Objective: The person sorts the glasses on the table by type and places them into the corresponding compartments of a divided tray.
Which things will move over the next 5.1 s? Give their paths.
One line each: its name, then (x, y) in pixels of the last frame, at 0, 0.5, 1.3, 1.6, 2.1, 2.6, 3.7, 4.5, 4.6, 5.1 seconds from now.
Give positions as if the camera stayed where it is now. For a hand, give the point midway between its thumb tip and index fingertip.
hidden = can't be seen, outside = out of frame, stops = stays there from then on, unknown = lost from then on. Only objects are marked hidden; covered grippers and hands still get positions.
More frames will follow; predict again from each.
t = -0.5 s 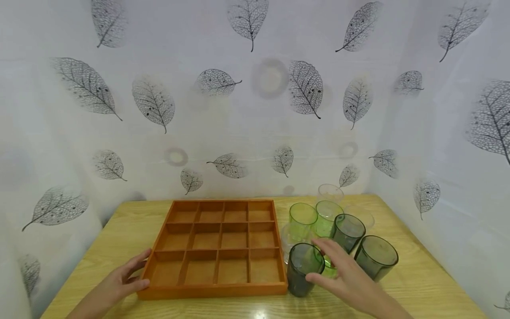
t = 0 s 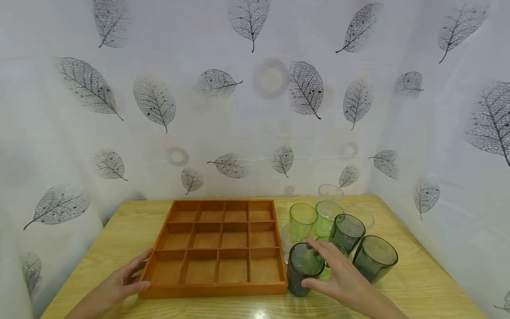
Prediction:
dark gray glass: (304, 269) (304, 269) (303, 255) (295, 248) (267, 232) (247, 217) (214, 193) (208, 203) stops
right hand: (303, 261) (302, 260) (302, 244) (293, 235) (265, 218) (243, 202) (212, 179) (207, 193) (210, 193) (217, 197)

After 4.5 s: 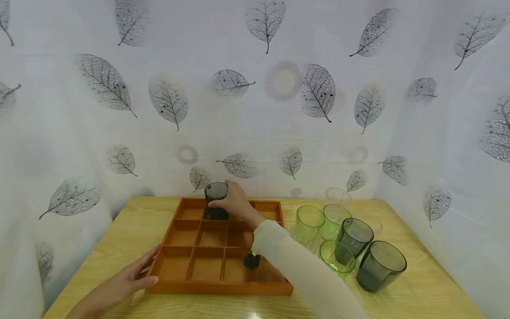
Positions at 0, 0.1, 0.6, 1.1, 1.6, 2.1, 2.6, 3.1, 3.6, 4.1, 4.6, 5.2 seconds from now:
dark gray glass: (381, 267) (381, 267) (381, 267) (381, 267) (381, 267) (381, 267) (381, 267) (381, 267) (381, 267) (380, 263) (381, 264) (375, 279)
right hand: (216, 191) (219, 192) (226, 196) (250, 212) (282, 222) (315, 232) (358, 238) (390, 243) (395, 248) (387, 253) (385, 254) (376, 272)

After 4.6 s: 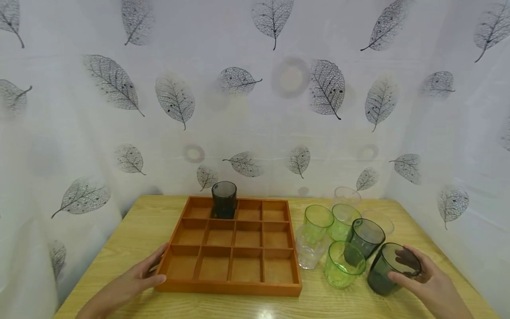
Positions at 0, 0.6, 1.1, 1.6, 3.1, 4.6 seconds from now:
dark gray glass: (394, 269) (388, 285) (368, 299) (336, 303) (266, 245) (251, 195)
right hand: (397, 256) (387, 275) (371, 290) (339, 293) (263, 232) (250, 183)

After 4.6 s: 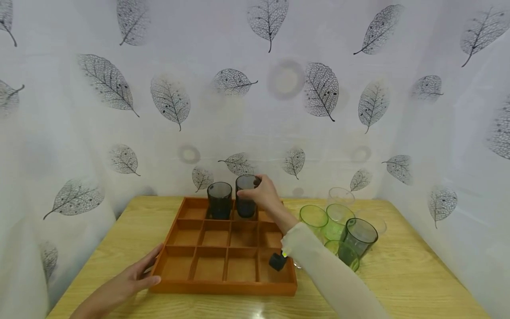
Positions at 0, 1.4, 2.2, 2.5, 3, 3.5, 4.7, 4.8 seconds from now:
right hand: (246, 184) (266, 192) (307, 216) (327, 217) (363, 223) (375, 230) (360, 232) (360, 232)

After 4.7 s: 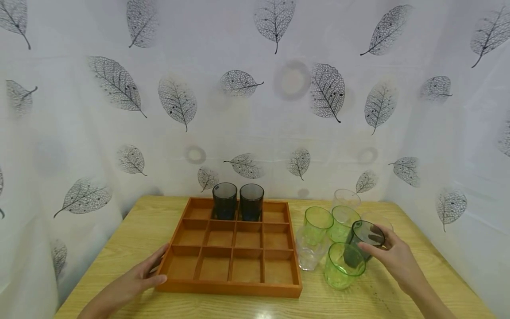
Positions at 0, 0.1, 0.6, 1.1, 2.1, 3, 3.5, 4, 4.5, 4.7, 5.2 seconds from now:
dark gray glass: (364, 243) (365, 243) (374, 239) (379, 223) (312, 198) (280, 197) (278, 203) stops
right hand: (366, 234) (366, 234) (376, 228) (383, 208) (315, 182) (279, 185) (277, 194) (283, 189) (299, 196) (311, 203) (337, 221)

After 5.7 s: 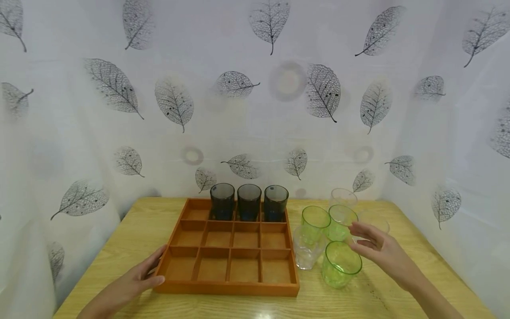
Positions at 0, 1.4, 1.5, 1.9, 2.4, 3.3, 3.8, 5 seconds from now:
green glass: (341, 264) (341, 266) (341, 265) (342, 267) (340, 276) (310, 270) (286, 260) (240, 228)
right hand: (352, 234) (349, 259) (348, 259) (347, 261) (343, 271) (311, 261) (289, 250) (238, 217)

